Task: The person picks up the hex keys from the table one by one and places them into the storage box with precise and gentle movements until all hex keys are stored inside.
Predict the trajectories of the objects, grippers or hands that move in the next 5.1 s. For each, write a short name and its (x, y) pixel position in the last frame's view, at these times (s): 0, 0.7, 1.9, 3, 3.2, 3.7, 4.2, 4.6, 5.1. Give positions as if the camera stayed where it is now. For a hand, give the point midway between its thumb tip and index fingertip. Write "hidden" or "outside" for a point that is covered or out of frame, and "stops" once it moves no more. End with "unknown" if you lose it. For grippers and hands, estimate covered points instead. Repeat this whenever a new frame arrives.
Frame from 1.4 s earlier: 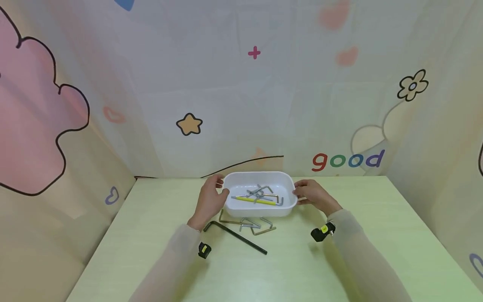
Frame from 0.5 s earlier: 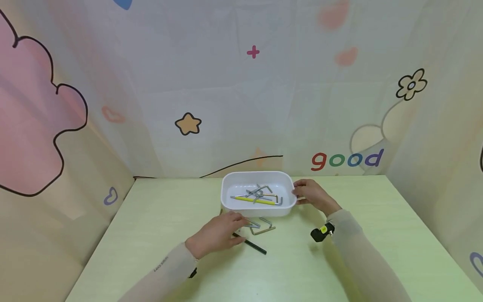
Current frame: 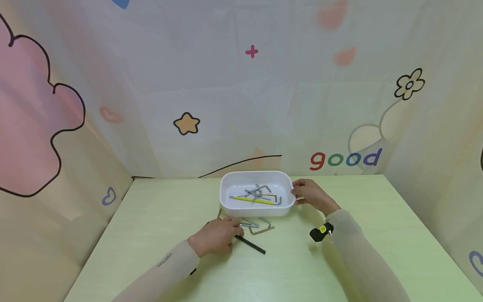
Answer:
large black hex key: (239, 237) (238, 240) (242, 210) (262, 180) (261, 180) (261, 183) (258, 188) stops
left hand: (238, 233) (239, 232) (239, 205) (260, 179) (260, 180) (259, 182) (261, 181) (261, 180) (257, 194)

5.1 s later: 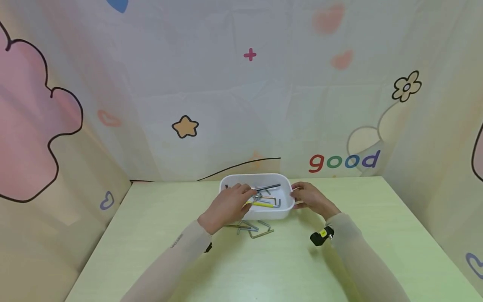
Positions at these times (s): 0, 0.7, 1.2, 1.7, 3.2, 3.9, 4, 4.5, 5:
short brass hex key: (261, 234) (261, 234) (266, 234) (264, 239) hidden (252, 184) (252, 183) (250, 184) hidden
left hand: (256, 197) (260, 229) (263, 232) (261, 232) (253, 199) (250, 185) stops

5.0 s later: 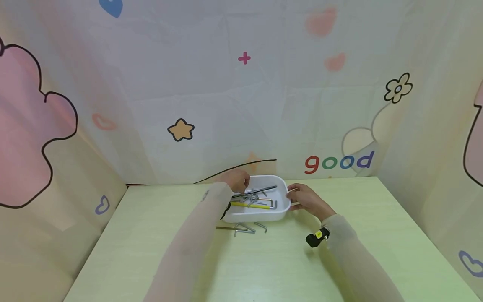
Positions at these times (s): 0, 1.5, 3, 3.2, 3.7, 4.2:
long brass hex key: (227, 228) (227, 228) (227, 228) (212, 223) (210, 224) (208, 225)
silver hex key: (243, 232) (243, 232) (250, 234) (248, 238) (245, 242) (245, 242)
left hand: (245, 187) (248, 203) (247, 231) (247, 231) (244, 232) (241, 232)

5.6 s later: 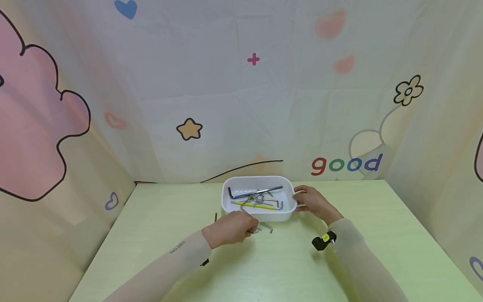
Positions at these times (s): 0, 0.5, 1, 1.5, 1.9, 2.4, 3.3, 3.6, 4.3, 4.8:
long brass hex key: (216, 218) (218, 207) (220, 196) (223, 185) (232, 181) hidden hidden hidden (250, 201) (250, 201)
left hand: (252, 228) (253, 220) (258, 210) (257, 198) (264, 192) (264, 192) (265, 199) (262, 206) (260, 230) (256, 229)

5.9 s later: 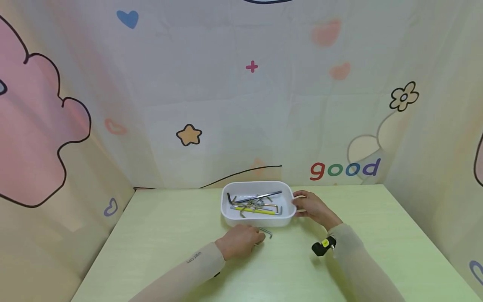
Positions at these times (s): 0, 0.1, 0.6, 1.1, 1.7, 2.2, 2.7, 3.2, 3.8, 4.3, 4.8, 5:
silver hex key: (257, 244) (257, 244) hidden hidden (252, 195) (249, 193) (248, 194) (249, 194) hidden hidden hidden hidden
left hand: (257, 237) (257, 237) (256, 227) (254, 208) (253, 197) (251, 196) (251, 197) (251, 199) (253, 197) (257, 204) (259, 207) (259, 214)

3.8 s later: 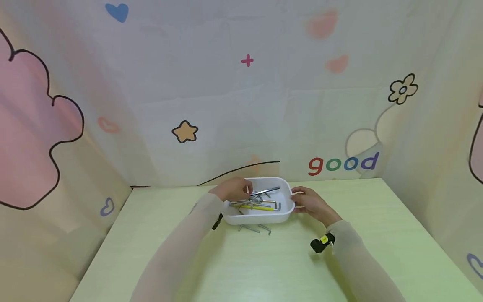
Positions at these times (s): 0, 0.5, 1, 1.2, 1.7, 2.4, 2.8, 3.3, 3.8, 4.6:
silver hex key: (249, 228) (249, 228) (249, 228) (249, 228) (249, 228) (251, 234) (252, 237) (250, 245) (252, 240) (251, 224)
left hand: (252, 193) (256, 200) (257, 204) (258, 211) (258, 225) (255, 229) (252, 230) (250, 237) (251, 233) (250, 218)

